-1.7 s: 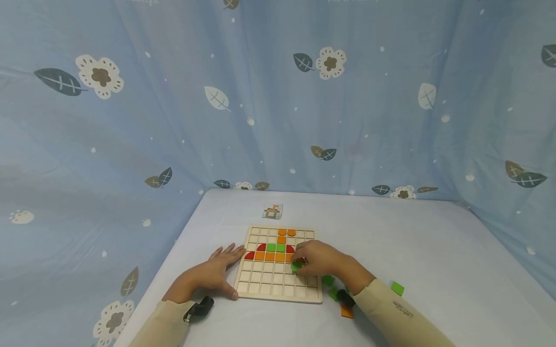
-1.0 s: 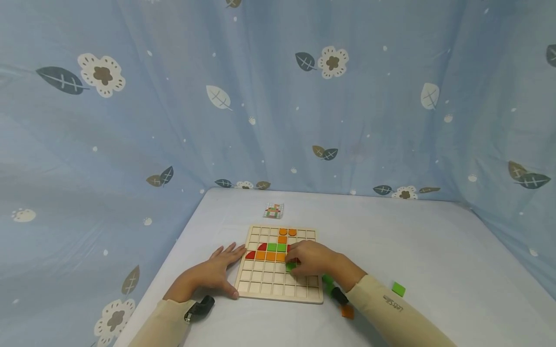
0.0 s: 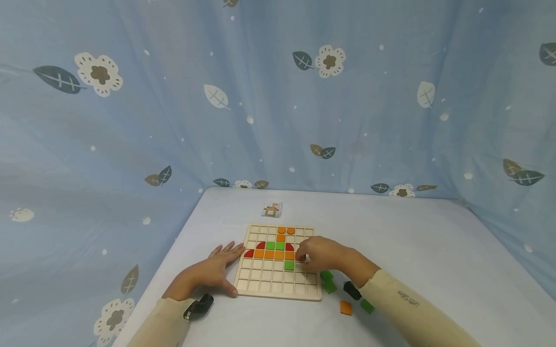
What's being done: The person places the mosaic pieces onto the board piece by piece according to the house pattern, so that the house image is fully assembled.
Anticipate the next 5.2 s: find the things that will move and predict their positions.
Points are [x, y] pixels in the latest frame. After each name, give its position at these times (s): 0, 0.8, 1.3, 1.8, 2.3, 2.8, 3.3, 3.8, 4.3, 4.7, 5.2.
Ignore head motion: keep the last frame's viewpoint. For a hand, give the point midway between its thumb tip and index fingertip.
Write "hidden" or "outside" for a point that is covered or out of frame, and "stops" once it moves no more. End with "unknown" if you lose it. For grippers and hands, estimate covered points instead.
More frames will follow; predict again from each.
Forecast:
green square mosaic tile: [327, 276] [327, 276] [326, 276] [328, 274] [328, 272] [324, 270] [318, 269] [310, 269] [304, 271] [298, 273] [292, 276]
right hand: [298, 269] [323, 274] [327, 278] [327, 280] [327, 277] [322, 275] [316, 275] [308, 275] [302, 276] [295, 280] [289, 281]

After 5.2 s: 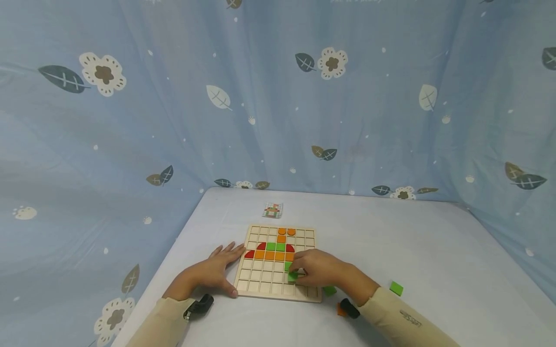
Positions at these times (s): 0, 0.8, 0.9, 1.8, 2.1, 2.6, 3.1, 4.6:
green square mosaic tile: [329, 290] [329, 290] [329, 290] [329, 290] [329, 290] [329, 287] [328, 287] [293, 287]
right hand: [290, 282] [285, 285] [286, 285] [313, 283] [320, 286] [327, 295] [325, 294] [289, 295]

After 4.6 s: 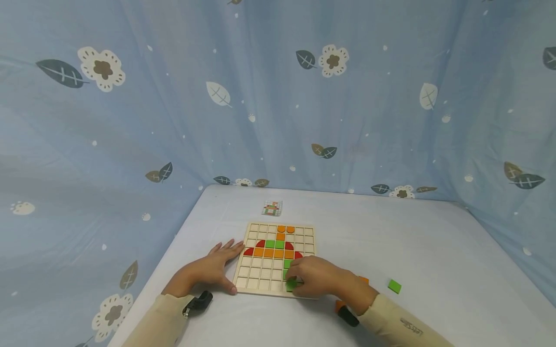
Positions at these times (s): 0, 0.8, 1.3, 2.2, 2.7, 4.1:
green square mosaic tile: [350, 289] [350, 289] [350, 289] [350, 289] [349, 285] [333, 281]
right hand: [288, 292] [284, 295] [288, 292] [327, 286] [345, 288] [334, 285]

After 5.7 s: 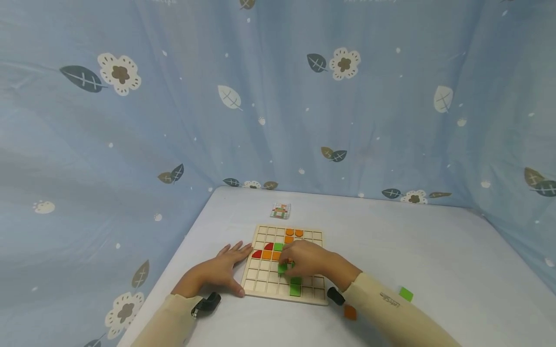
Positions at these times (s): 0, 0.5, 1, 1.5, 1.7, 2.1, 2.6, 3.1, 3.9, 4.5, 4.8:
green square mosaic tile: [283, 269] [275, 264] [268, 264] stops
right hand: [279, 274] [270, 269] [265, 269] [262, 269] [261, 271] [260, 270] [279, 270] [303, 266] [355, 280] [388, 290] [397, 297]

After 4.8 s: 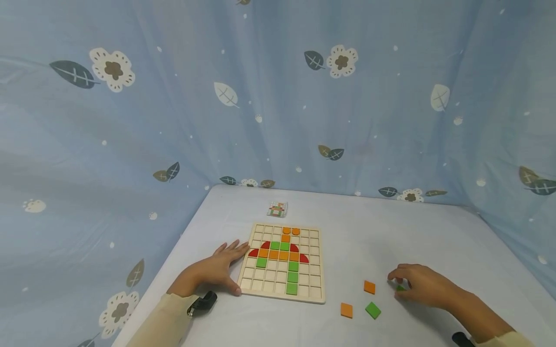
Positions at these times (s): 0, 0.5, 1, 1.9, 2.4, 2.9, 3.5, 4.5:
green square mosaic tile: [401, 289] [402, 289] [390, 281] [345, 270] [323, 271] [308, 270] [290, 269] [266, 269]
right hand: [392, 295] [398, 300] [387, 289] [342, 276] [319, 277] [302, 277] [283, 276] [259, 278]

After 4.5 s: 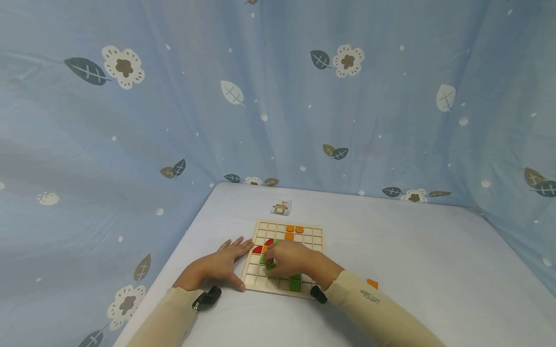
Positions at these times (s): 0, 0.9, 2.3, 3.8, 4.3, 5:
right hand: [263, 275] [255, 276] [280, 271] [355, 286] [375, 300] [377, 313]

